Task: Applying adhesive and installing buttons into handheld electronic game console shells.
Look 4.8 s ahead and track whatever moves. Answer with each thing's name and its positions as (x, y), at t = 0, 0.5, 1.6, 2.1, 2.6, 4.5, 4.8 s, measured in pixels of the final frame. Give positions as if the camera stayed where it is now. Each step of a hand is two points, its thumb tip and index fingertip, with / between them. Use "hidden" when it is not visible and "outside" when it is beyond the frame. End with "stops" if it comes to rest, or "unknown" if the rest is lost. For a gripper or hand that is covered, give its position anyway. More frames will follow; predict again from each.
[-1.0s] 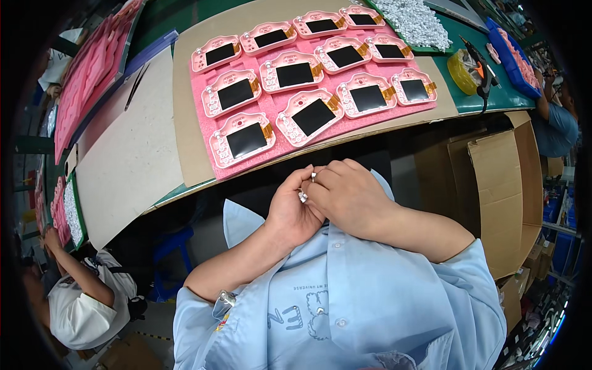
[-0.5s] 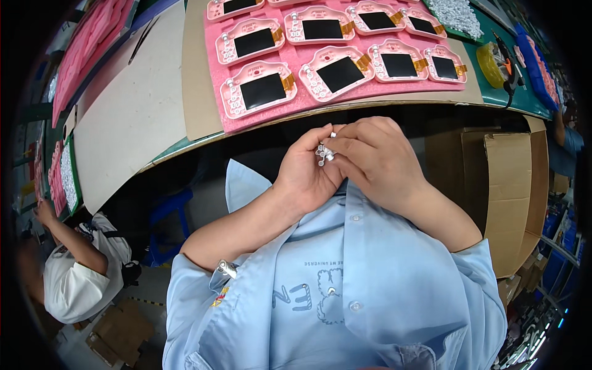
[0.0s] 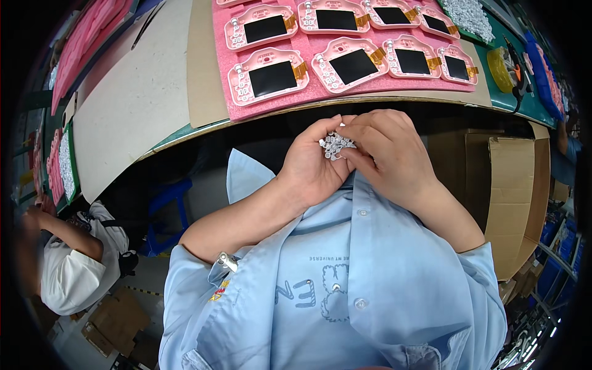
small white button strip: hidden (343, 147) outside outside outside outside outside
right hand: (353, 153)/(344, 136) (346, 155)/(339, 136) outside outside outside (348, 155)/(345, 138) (347, 153)/(343, 136)

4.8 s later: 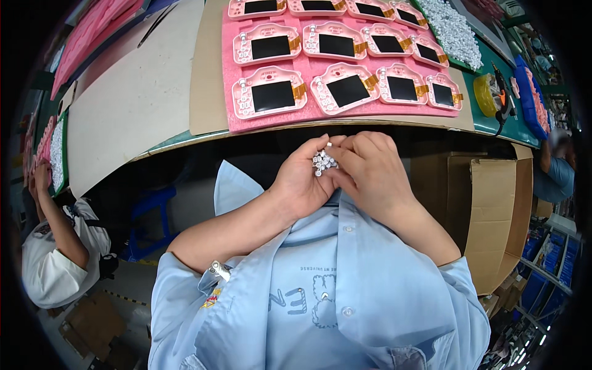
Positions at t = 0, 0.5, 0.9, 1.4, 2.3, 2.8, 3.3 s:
small white button strip: hidden hidden hidden (348, 157) outside (351, 7) (349, 8)
right hand: (335, 175)/(332, 159) (337, 173)/(334, 157) (341, 170)/(338, 157) (348, 170)/(340, 155) outside (361, 10)/(360, 6) (365, 17)/(355, 16)

